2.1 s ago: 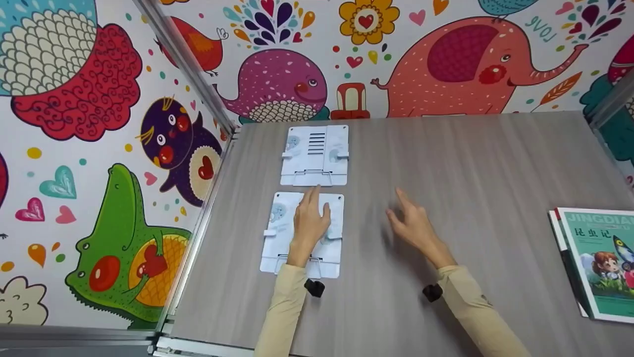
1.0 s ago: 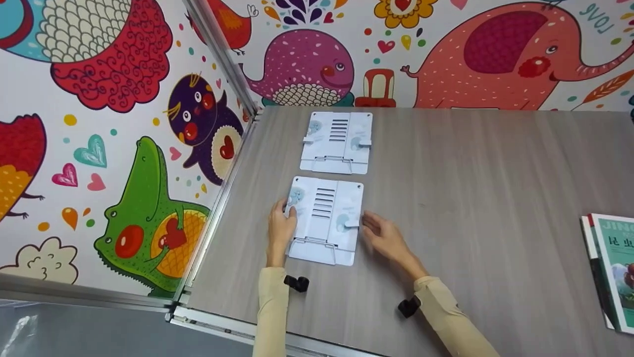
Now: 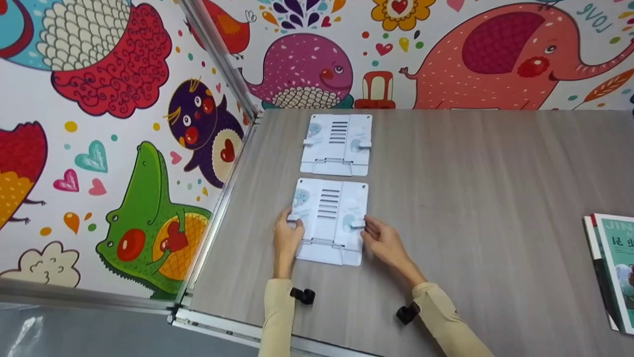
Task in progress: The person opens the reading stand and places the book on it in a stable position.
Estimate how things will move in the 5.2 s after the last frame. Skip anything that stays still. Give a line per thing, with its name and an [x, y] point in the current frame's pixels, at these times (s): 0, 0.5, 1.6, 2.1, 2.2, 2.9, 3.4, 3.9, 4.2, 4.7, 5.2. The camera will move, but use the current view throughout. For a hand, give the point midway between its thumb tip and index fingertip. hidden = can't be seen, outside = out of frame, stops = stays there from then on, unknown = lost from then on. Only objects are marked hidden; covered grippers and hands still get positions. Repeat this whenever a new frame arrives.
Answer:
white folding reading stand: [328, 221] [348, 215] [390, 213] [408, 215] [411, 216] [421, 219] stops
left hand: [296, 218] [316, 213] [353, 212] [369, 214] [372, 214] [380, 216] [375, 203] stops
right hand: [363, 229] [384, 222] [429, 219] [450, 222] [453, 222] [465, 226] [467, 239] [445, 256] stops

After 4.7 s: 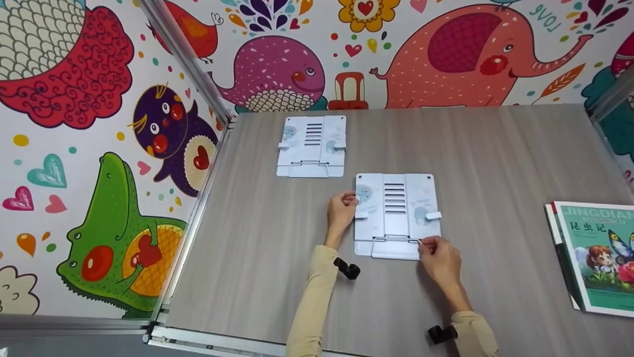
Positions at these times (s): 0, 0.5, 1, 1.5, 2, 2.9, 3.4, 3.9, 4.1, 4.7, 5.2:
white folding reading stand: [396, 216] [396, 216] [396, 216] [396, 216] [396, 216] [396, 216] [396, 215] [397, 211] [398, 209] [403, 202] [404, 207]
right hand: [422, 250] [423, 251] [422, 253] [422, 254] [422, 253] [444, 211] [438, 207] [441, 204] [443, 201] [453, 194] [459, 191]

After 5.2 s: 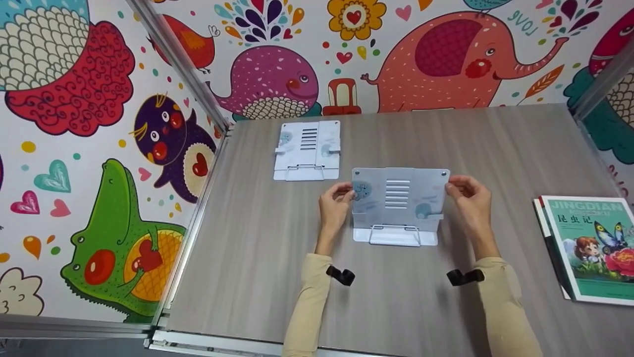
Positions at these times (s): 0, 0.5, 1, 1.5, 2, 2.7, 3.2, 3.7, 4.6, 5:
left hand: [353, 193] [351, 200] [351, 206] [351, 209] [352, 207] [359, 193] [365, 187] [374, 180] [381, 174] [384, 172]
right hand: [449, 187] [453, 188] [454, 195] [455, 200] [458, 209] [458, 221] [451, 231] [441, 236] [418, 233] [407, 232]

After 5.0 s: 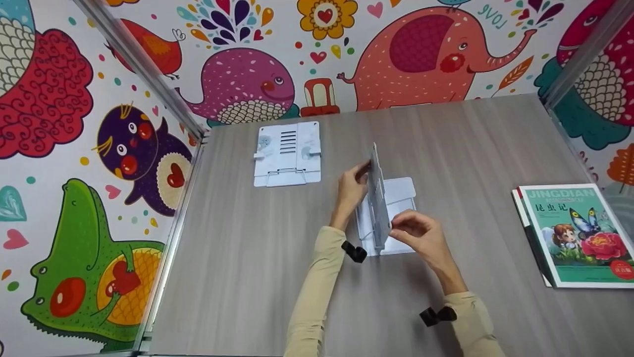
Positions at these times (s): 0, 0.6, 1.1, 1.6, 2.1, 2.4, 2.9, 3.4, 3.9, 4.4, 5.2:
white folding reading stand: [381, 204] [381, 205] [378, 205] [379, 205] [379, 203] [377, 204] [388, 204] [394, 204] stops
left hand: [366, 173] [371, 199] [383, 230] [383, 231] [380, 232] [381, 232] [392, 232] [400, 233] [402, 233] [377, 207] [366, 176]
right hand: [392, 234] [389, 233] [391, 233] [396, 229] [395, 227] [398, 225] [404, 223] [410, 225] [410, 225] [419, 227] [407, 242]

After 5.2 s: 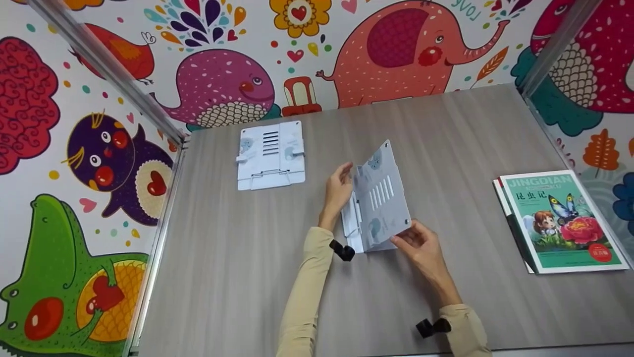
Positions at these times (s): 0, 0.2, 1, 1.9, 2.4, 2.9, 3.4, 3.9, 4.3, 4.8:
white folding reading stand: [377, 200] [378, 199] [377, 199] [372, 195] [369, 191] [365, 187] [361, 185] stops
left hand: [350, 174] [354, 176] [352, 180] [334, 187] [326, 193] [321, 200] [319, 206] [320, 210] stops
right hand: [393, 238] [389, 238] [384, 243] [401, 231] [406, 217] [408, 201] [403, 189] [401, 181] [401, 181] [406, 182]

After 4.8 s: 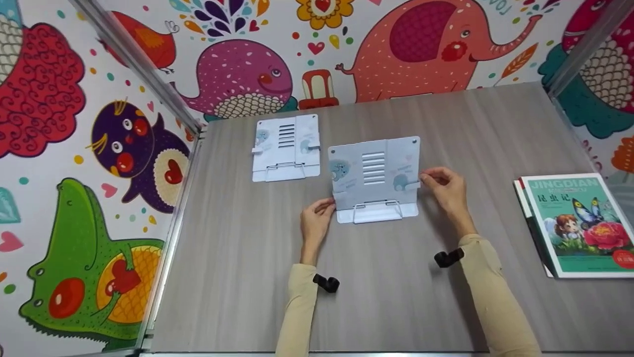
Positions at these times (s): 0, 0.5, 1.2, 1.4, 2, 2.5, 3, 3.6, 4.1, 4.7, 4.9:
green illustrated book: [577, 224] [577, 224] [577, 224] [582, 225] [579, 225] [573, 224] [561, 229] [528, 188] [453, 148] [388, 137] [382, 139]
left hand: [333, 207] [338, 216] [380, 224] [400, 231] [515, 248] [523, 247] [511, 240] [460, 209] [398, 177] [348, 170] [344, 172]
right hand: [425, 180] [496, 196] unknown

